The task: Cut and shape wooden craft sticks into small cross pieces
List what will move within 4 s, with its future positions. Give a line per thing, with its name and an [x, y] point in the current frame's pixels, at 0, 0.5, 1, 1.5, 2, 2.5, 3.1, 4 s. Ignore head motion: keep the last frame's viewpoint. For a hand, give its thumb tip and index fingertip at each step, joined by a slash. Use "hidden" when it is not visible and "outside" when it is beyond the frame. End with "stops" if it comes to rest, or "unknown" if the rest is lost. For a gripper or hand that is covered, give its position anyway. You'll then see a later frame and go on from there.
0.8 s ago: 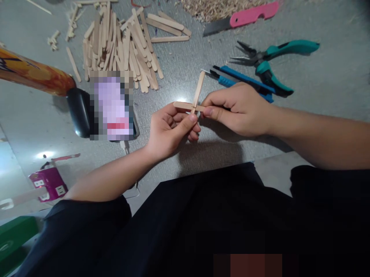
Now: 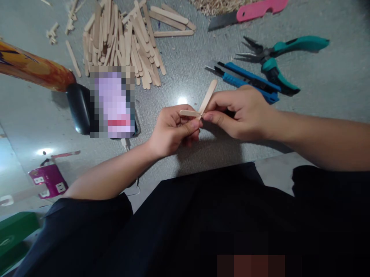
wooden craft stick: [204, 104] [202, 100] [182, 88] [184, 88] [190, 97] [195, 100] stops
wooden craft stick: [199, 115] [198, 112] [209, 94] [207, 94] [203, 103] [198, 108] [199, 107] [196, 108]
left hand: [216, 119]/[199, 126] [213, 116]/[198, 123] [195, 101]/[184, 113] [198, 101]/[187, 114] [205, 110]/[195, 120] [209, 112]/[198, 121] [203, 111]/[199, 122] [201, 110]/[197, 125]
right hand: [200, 118]/[207, 123] [197, 115]/[203, 119] [212, 95]/[214, 104] [204, 103]/[211, 97] [198, 111]/[209, 106] [196, 115]/[202, 109] [197, 112]/[202, 102] [195, 116]/[204, 108]

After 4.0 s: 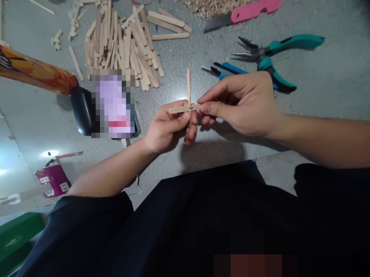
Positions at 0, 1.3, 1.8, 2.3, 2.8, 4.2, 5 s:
wooden craft stick: [190, 101] [192, 99] [189, 97] [186, 84] [211, 83] stops
wooden craft stick: [191, 108] [191, 107] [191, 103] [186, 85] [178, 89] stops
wooden craft stick: hidden hidden hidden hidden hidden [206, 139] [224, 54]
blue utility knife: [230, 70] [230, 70] [230, 70] [230, 70] [236, 67] [265, 31] outside
left hand: [196, 109]/[194, 124] [199, 109]/[193, 123] [196, 103]/[194, 119] [205, 125]/[203, 122] [208, 141]/[213, 137] [173, 128]/[179, 129] [203, 57]/[203, 53]
right hand: [191, 115]/[200, 107] [195, 111]/[201, 106] [196, 107]/[199, 105] [196, 93]/[196, 95] [200, 70]/[197, 67] [244, 17]/outside outside

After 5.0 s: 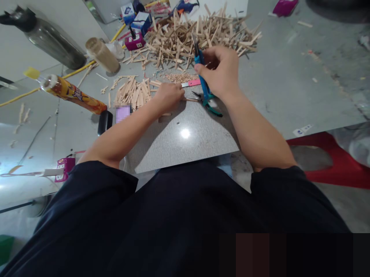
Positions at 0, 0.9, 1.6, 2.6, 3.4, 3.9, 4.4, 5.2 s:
wooden craft stick: [190, 99] [176, 138] [174, 136] [174, 137] stops
blue utility knife: [202, 75] [190, 91] [179, 108] [180, 120] [215, 121] [237, 121] [185, 125] [175, 126]
left hand: [177, 100]/[179, 98] [162, 138]/[165, 138] [163, 141]/[168, 136] [173, 145]/[174, 127] [173, 149]/[170, 127] [174, 149]/[170, 127] [172, 149]/[172, 128] [170, 148]/[172, 129]
right hand: [196, 67]/[196, 60] [182, 74]/[180, 73] [175, 101]/[180, 96] [178, 136]/[173, 117] unknown

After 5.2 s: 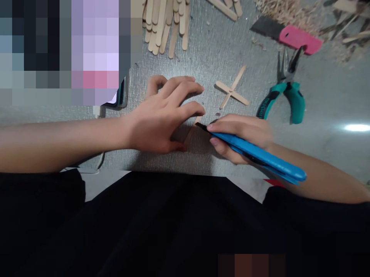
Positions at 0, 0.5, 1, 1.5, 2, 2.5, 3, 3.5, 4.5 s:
wooden craft stick: [192, 129] [192, 131] [193, 131] [192, 131] [192, 131] [196, 129] [200, 126] [201, 126] [199, 129]
blue utility knife: [254, 153] [251, 155] [259, 152] [257, 153] [256, 157] [244, 164] [251, 160] [247, 165] [236, 166]
left hand: [184, 143]/[201, 115] [187, 140]/[206, 115] [189, 141]/[203, 110] [192, 142]/[202, 110] [191, 141]/[202, 111] [191, 142]/[201, 106] [184, 168]/[208, 133] [184, 172]/[210, 133] [181, 171]/[206, 133]
right hand: [209, 144]/[203, 135] [209, 141]/[203, 135] [214, 137]/[205, 133] [213, 139]/[205, 136] [216, 140]/[210, 139] [210, 146]/[204, 142] [213, 141]/[208, 138] [209, 142]/[206, 140] [205, 143]/[202, 140]

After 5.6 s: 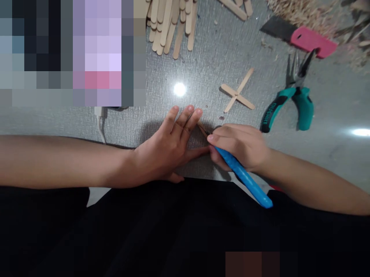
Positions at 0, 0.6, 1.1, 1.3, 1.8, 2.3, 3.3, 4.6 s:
wooden craft stick: [203, 130] [202, 131] [200, 131] [200, 130] [199, 131] [199, 131] [196, 140] [197, 141]
blue utility knife: [242, 175] [243, 176] [244, 177] [244, 178] [246, 181] [250, 181] [252, 180] [256, 183]
left hand: [183, 170]/[211, 137] [183, 173]/[208, 138] [183, 172]/[208, 138] [182, 174]/[210, 137] [180, 173]/[209, 136] [175, 177]/[214, 136] [190, 154]/[186, 146] [188, 149]/[213, 120]
right hand: [210, 148]/[205, 145] [211, 149]/[206, 147] [212, 148]/[206, 148] [213, 148]/[207, 148] [212, 149]/[207, 150] [213, 148]/[210, 150] [213, 156]/[207, 151] [212, 158]/[201, 151]

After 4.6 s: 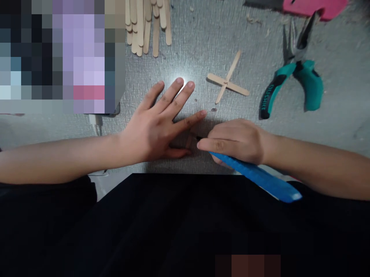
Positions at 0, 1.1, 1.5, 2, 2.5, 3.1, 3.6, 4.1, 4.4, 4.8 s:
wooden craft stick: [192, 137] [191, 135] [196, 128] [193, 124] [198, 127] [198, 126] stops
blue utility knife: [254, 175] [264, 173] [253, 166] [255, 155] [253, 155] [250, 161] [248, 161] [247, 163] [252, 170] [252, 171]
left hand: [185, 146]/[205, 113] [187, 151]/[205, 113] [177, 125]/[180, 125] [185, 127]/[182, 121] [189, 165]/[207, 130] unknown
right hand: [208, 153]/[196, 147] [213, 150]/[200, 147] [212, 148]/[201, 145] [210, 141]/[203, 133] [209, 141]/[203, 132] [207, 142]/[201, 133] [207, 142]/[202, 134] [207, 142]/[202, 136] [209, 141]/[198, 138] [209, 142]/[200, 141]

